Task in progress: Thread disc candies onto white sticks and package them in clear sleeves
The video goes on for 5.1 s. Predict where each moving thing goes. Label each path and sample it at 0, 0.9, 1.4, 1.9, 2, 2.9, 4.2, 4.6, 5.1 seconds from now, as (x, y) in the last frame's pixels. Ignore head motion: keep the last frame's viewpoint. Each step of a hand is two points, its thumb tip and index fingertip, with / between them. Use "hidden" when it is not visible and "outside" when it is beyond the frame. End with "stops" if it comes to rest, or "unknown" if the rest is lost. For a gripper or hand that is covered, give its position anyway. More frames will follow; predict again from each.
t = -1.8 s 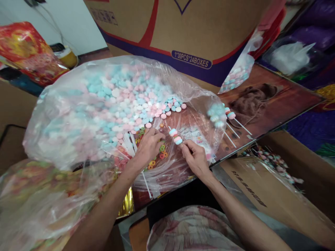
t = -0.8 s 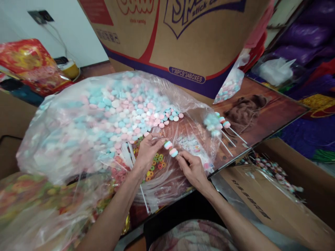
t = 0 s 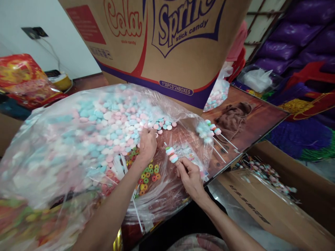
candy skewer on white stick: (172, 155) (171, 156) (172, 155) (173, 155) (172, 155) (169, 158) (171, 155) (195, 146) (216, 130)
green ring candy: (168, 149) (166, 148) (167, 148) (169, 147) (168, 147) (165, 152) (170, 149) (192, 141) hidden
pink disc candy: hidden hidden (163, 131) (162, 136) (162, 139) (161, 145) (168, 145) (190, 136) hidden
left hand: (154, 134)/(158, 134) (161, 131)/(163, 124) (164, 133)/(166, 131) (163, 136)/(165, 133) (164, 140)/(164, 137) (164, 146)/(162, 142) (167, 146)/(166, 141) (172, 148)/(169, 139) (148, 160)/(146, 155)
right hand: (177, 162)/(178, 172) (176, 162)/(177, 171) (176, 162)/(178, 171) (177, 161)/(179, 171) (177, 161)/(179, 171) (175, 165)/(176, 173) (177, 161)/(177, 170) (208, 159)/(201, 159) (225, 135)/(223, 132)

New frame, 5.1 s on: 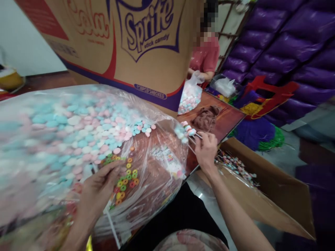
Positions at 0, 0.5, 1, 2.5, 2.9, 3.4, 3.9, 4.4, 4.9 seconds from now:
white candy stick: hidden (114, 235) (116, 211) (141, 171) (142, 172) (147, 166) (147, 167) (148, 170) (145, 170)
blue and pink disc candy: hidden hidden hidden hidden (122, 145) (139, 154) (139, 154) (142, 159) (136, 157)
left hand: (122, 168)/(122, 163) (72, 186)/(83, 186) (97, 174)/(103, 171) (115, 149)/(120, 145) (120, 147)/(125, 145) (137, 150)/(138, 155) (137, 153)/(140, 150) (139, 161)/(144, 158) (141, 160)/(140, 155)
right hand: (198, 136)/(197, 133) (112, 210)/(111, 207) (120, 209)/(114, 198) (147, 178)/(147, 183) (146, 178)/(147, 184) (149, 174)/(149, 178) (149, 173)/(150, 179) (149, 173)/(148, 177) (148, 175)/(143, 178)

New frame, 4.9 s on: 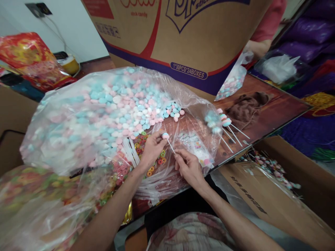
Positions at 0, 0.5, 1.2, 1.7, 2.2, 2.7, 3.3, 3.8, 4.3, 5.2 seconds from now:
white candy stick: (173, 149) (174, 149) (176, 148) (176, 149) (172, 151) (172, 150) (171, 151) (173, 152) (170, 155) (172, 152)
blue and pink disc candy: (165, 136) (170, 141) (175, 147) (175, 147) (171, 149) (171, 148) (169, 149) (172, 150) (168, 153) (170, 149)
red ring candy: hidden hidden hidden (161, 139) (163, 137) (162, 136) (161, 139) (163, 140) (77, 176) hidden
left hand: (169, 139)/(169, 135) (169, 142)/(173, 139) (153, 135)/(158, 134) (159, 141)/(162, 143) (166, 139)/(163, 137) (165, 136)/(162, 137) (163, 135)/(163, 136) (164, 140)/(160, 140) (74, 179)/(75, 172) (160, 158)/(165, 158)
right hand: (176, 154)/(170, 155) (177, 154)/(172, 155) (177, 150)/(177, 159) (177, 151)/(176, 159) (175, 154)/(171, 158) (174, 154)/(171, 158) (173, 154)/(171, 159) (173, 156)/(171, 159) (171, 159)/(170, 161) (174, 155)/(172, 160)

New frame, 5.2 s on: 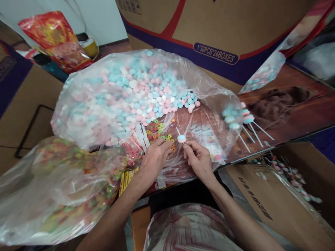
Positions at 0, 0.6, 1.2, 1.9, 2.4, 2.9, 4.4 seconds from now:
white candy stick: (183, 142) (181, 142) (177, 144) (177, 145) (180, 143) (191, 138) (186, 138)
blue and pink disc candy: (182, 139) (180, 139) (175, 142) (175, 143) (178, 141) (190, 135) (184, 135)
orange ring candy: (171, 144) (167, 136) (169, 130) (168, 136) (175, 136) (188, 131) (182, 131)
pink disc candy: hidden hidden hidden hidden hidden (173, 106) (173, 123)
left hand: (170, 146)/(175, 147) (169, 137)/(168, 136) (171, 131)/(168, 130) (167, 128)/(167, 131) (178, 133)/(177, 137) (177, 108)/(178, 108) (180, 122)/(176, 122)
right hand: (185, 144)/(182, 150) (183, 146)/(179, 149) (180, 148)/(175, 151) (179, 149)/(174, 149) (182, 146)/(182, 155) (192, 139)/(190, 149) (188, 142)/(183, 142)

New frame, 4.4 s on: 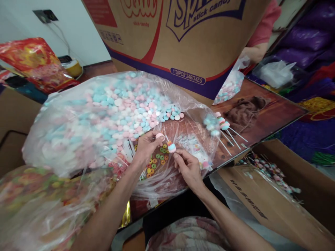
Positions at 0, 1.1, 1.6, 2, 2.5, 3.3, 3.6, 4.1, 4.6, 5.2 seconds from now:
orange ring candy: (170, 144) (168, 147) (174, 148) (176, 142) (174, 144) (177, 142) (175, 143) (175, 143) (175, 143) (166, 148)
pink disc candy: (160, 137) (165, 140) (174, 144) (175, 138) (172, 139) (175, 138) (174, 138) (174, 138) (173, 139) (163, 144)
green ring candy: hidden hidden hidden hidden hidden hidden hidden hidden (163, 148) (159, 138)
left hand: (166, 136)/(163, 136) (165, 139)/(166, 136) (174, 144)/(180, 143) (159, 126)/(164, 126) (157, 122)/(159, 117) (163, 143)/(165, 144) (161, 151)/(164, 149) (162, 150)/(167, 149) (163, 153)/(166, 152) (161, 141)/(161, 137)
right hand: (175, 154)/(171, 154) (174, 156)/(173, 164) (176, 154)/(177, 163) (180, 151)/(178, 159) (177, 152)/(176, 160) (180, 152)/(177, 156) (179, 152)/(177, 157) (179, 152)/(177, 159) (178, 152)/(177, 160) (172, 157)/(169, 161)

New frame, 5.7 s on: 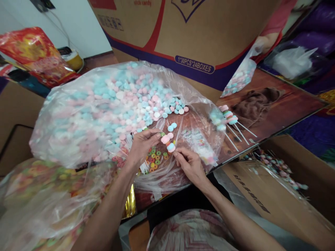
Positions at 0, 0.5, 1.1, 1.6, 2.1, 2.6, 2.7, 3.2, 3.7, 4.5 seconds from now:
white candy stick: (173, 149) (172, 151) (176, 152) (185, 142) (184, 142) (184, 142) (184, 142) (183, 142) (183, 143) (173, 145)
blue and pink disc candy: (171, 147) (170, 149) (175, 150) (185, 141) (184, 141) (184, 141) (183, 141) (183, 142) (182, 142) (173, 145)
orange ring candy: (169, 144) (167, 145) (173, 148) (184, 138) (183, 138) (183, 138) (182, 138) (182, 138) (181, 138) (171, 142)
pink disc candy: (165, 139) (164, 142) (171, 145) (183, 134) (182, 133) (181, 133) (181, 134) (180, 134) (179, 134) (168, 138)
green ring candy: (162, 134) (160, 137) (168, 141) (181, 129) (180, 129) (180, 129) (179, 129) (178, 129) (177, 129) (165, 133)
pink disc candy: (171, 135) (171, 135) (171, 135) (169, 133) (165, 129) (160, 125) (156, 124) (162, 121) (162, 125) (157, 128)
blue disc candy: (171, 128) (171, 128) (171, 128) (171, 128) (167, 127) (164, 126) (163, 126) (163, 126) hidden hidden
left hand: (163, 134)/(162, 132) (162, 135)/(159, 134) (174, 141)/(168, 142) (170, 136)/(172, 136) (171, 129)/(175, 128) (163, 124)/(160, 125) (161, 125)/(157, 125) (165, 122)/(162, 123) (163, 128)/(163, 123) (162, 126)/(160, 124)
right hand: (174, 152)/(171, 156) (174, 153)/(171, 157) (177, 152)/(177, 160) (186, 145)/(185, 153) (186, 145)/(185, 154) (186, 145)/(184, 153) (186, 145)/(185, 154) (185, 145)/(184, 154) (184, 145)/(184, 156) (177, 151)/(172, 151)

